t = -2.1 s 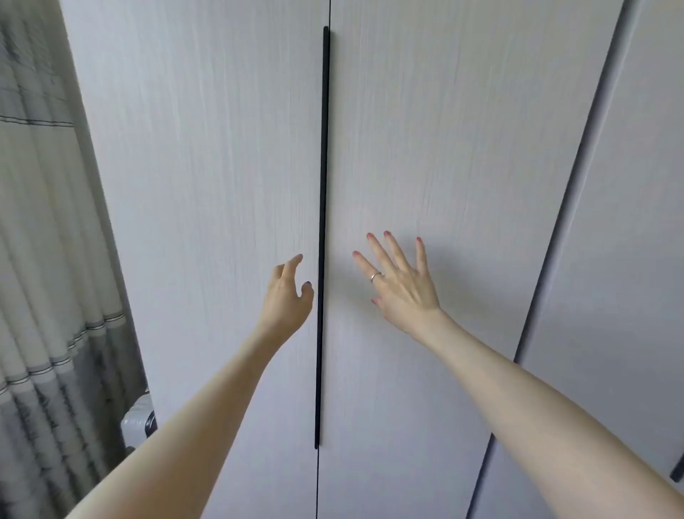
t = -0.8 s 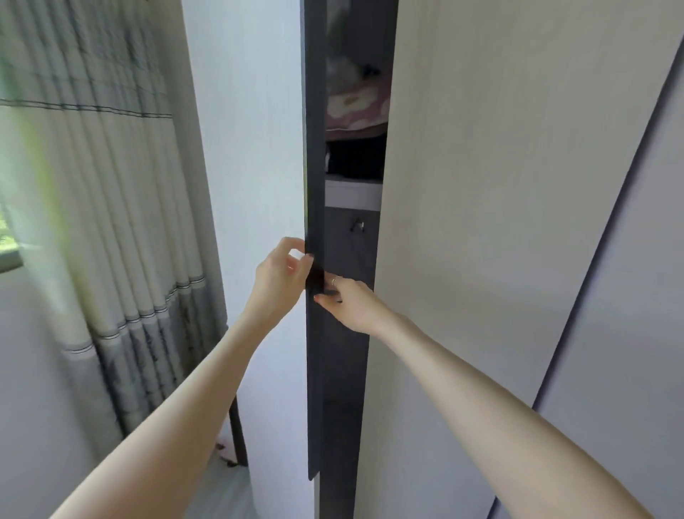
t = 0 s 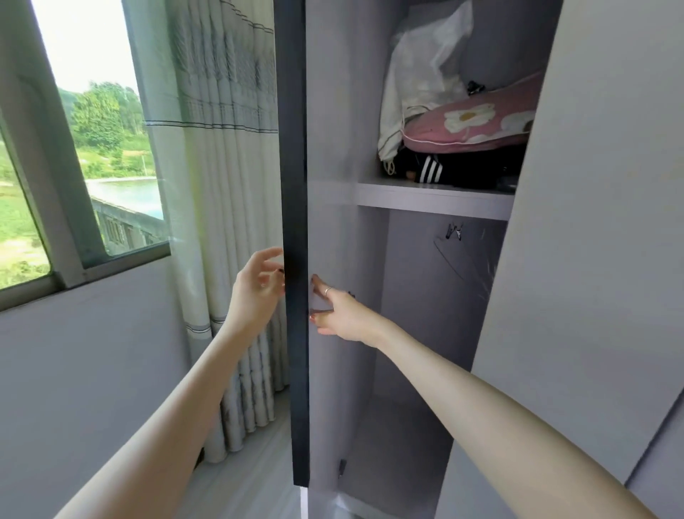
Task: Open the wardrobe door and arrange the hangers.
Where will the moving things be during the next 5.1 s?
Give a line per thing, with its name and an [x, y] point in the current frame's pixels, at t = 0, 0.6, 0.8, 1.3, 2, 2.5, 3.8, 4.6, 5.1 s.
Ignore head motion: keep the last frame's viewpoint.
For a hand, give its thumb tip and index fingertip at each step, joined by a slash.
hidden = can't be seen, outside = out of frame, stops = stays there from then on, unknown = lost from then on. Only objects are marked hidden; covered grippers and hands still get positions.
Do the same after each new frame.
wardrobe door with long black handle: [326, 241] [303, 244] [333, 230] stops
plain wardrobe door without handle: [588, 268] [588, 268] [588, 268] [588, 268] [631, 210] [624, 252] outside outside outside
left hand: [278, 272]/[288, 252] [215, 273]/[238, 251] [281, 267]/[303, 247] [448, 274]/[457, 262] [516, 228]/[514, 232] [555, 256]/[552, 260] outside [632, 343]/[662, 331] [483, 285]/[485, 275]
right hand: [311, 318]/[310, 273] [275, 311]/[275, 283] [338, 299]/[332, 289] [513, 283]/[521, 252] [546, 264]/[567, 216] [562, 294]/[605, 241] outside outside [600, 294]/[611, 296]

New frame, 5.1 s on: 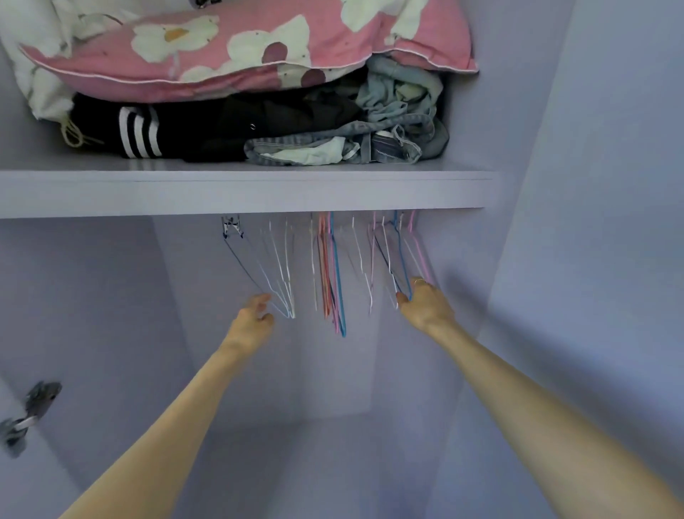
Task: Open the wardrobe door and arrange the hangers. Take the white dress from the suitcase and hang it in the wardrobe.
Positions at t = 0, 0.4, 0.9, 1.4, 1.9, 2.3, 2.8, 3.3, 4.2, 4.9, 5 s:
bunch of colored hangers: [329, 268] [333, 267] [329, 270] [260, 272] [158, 280] [116, 279] [120, 276] [126, 280] stops
pink plastic hanger: [421, 255] [418, 252] [374, 265] [284, 270] [186, 278] [149, 278] [161, 279] [164, 284] stops
left hand: [264, 314]/[269, 294] [295, 274]/[264, 265] [297, 293]/[276, 277] [236, 295]/[231, 290] [134, 311]/[140, 306] [86, 317]/[102, 308] [113, 333]/[90, 314] [254, 485]/[260, 468] outside outside outside
right hand: [401, 290]/[412, 287] [394, 258]/[433, 254] [350, 271]/[373, 258] [260, 281]/[273, 264] [160, 288]/[177, 271] [118, 295]/[140, 275] [154, 317]/[166, 308] [301, 469]/[301, 446] outside outside outside

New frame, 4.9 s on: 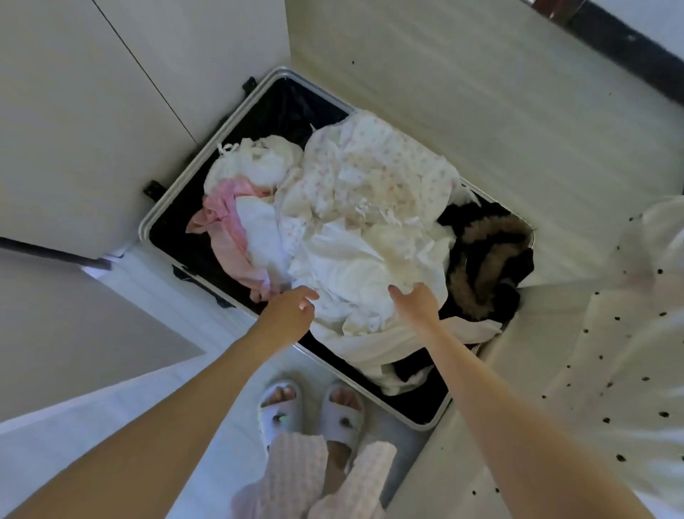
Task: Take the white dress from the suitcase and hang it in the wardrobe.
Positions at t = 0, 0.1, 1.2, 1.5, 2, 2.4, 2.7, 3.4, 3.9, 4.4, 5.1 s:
white ruffled floral dress: [369, 219] [369, 219] [520, 126] hidden hidden hidden hidden hidden hidden hidden hidden

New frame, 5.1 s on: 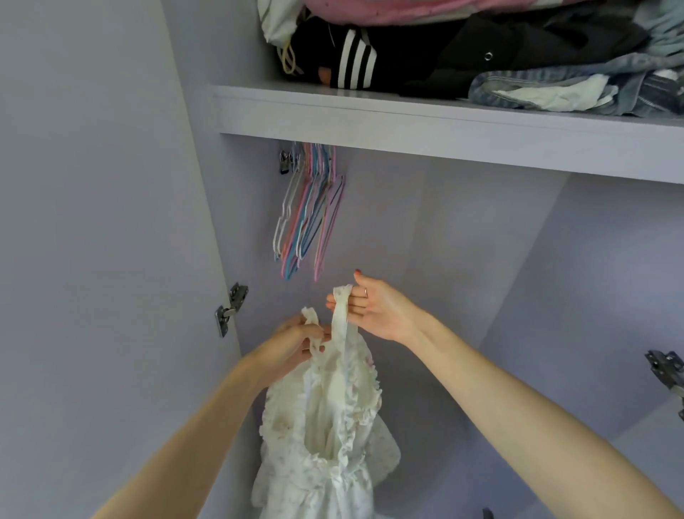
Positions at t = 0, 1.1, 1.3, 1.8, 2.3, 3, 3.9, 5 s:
pink plastic hanger: [329, 219] [327, 221] [331, 220] [366, 217] [391, 265] [422, 355] [439, 376] [427, 337]
white ruffled floral dress: [324, 428] [286, 362] [286, 362] [301, 367] [305, 406] [316, 460] [346, 439] [414, 446]
left hand: [329, 335]/[330, 332] [277, 271]/[277, 276] [273, 270]/[272, 276] [290, 263]/[292, 281] [303, 293]/[312, 311] [313, 326]/[316, 341] [326, 366]/[347, 312] [356, 350]/[370, 355]
right hand: [349, 274]/[332, 295] [317, 225]/[320, 232] [325, 226]/[324, 230] [376, 209]/[369, 205] [399, 262]/[392, 263] [444, 315]/[428, 339] [461, 314]/[459, 341] [488, 307]/[479, 310]

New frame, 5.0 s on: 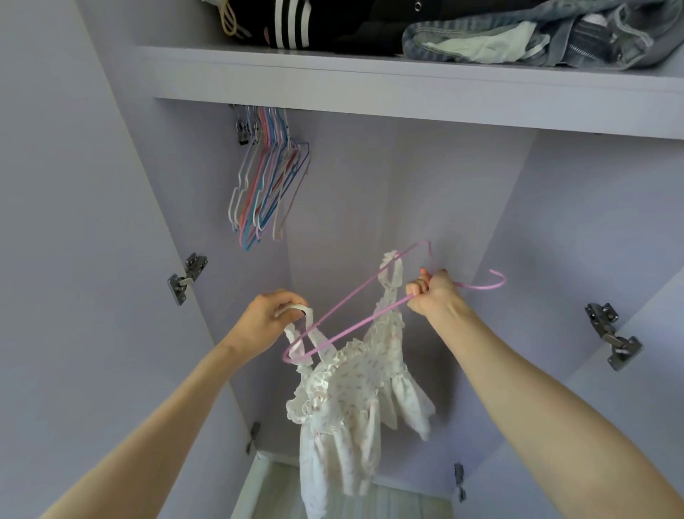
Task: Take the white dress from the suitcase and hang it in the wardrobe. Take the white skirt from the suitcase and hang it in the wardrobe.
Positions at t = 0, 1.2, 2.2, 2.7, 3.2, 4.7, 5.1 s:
pink plastic hanger: [379, 300] [398, 269] [559, 229] [555, 211] [561, 222] hidden hidden
white ruffled floral dress: [353, 396] [362, 419] [481, 347] [488, 320] [484, 327] [551, 435] [551, 435]
left hand: [298, 311]/[307, 313] [375, 288]/[373, 314] [466, 164]/[503, 102] [457, 157]/[506, 92] [462, 164]/[500, 96] outside outside
right hand: [435, 268]/[422, 270] [395, 248]/[387, 253] [583, 204]/[567, 215] [580, 186]/[570, 196] [583, 217]/[578, 221] outside outside

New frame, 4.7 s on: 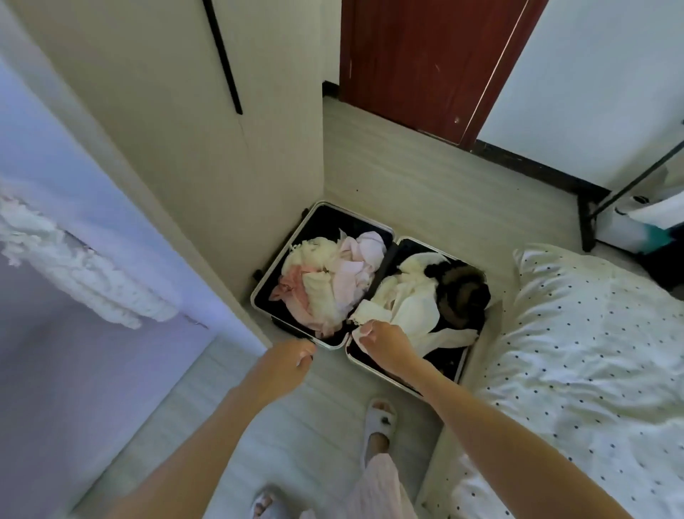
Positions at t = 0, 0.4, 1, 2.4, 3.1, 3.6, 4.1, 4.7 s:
white pleated skirt: [406, 305] [406, 305] [405, 309] [441, 261] [288, 478] outside outside outside
left hand: [307, 353]/[314, 347] [359, 315]/[362, 313] [355, 333]/[358, 334] [398, 242]/[401, 236] [250, 434]/[212, 372] outside unknown
right hand: [366, 335]/[363, 334] [417, 309]/[415, 307] [398, 341]/[397, 336] [448, 204]/[462, 209] [230, 388]/[248, 391] outside outside outside

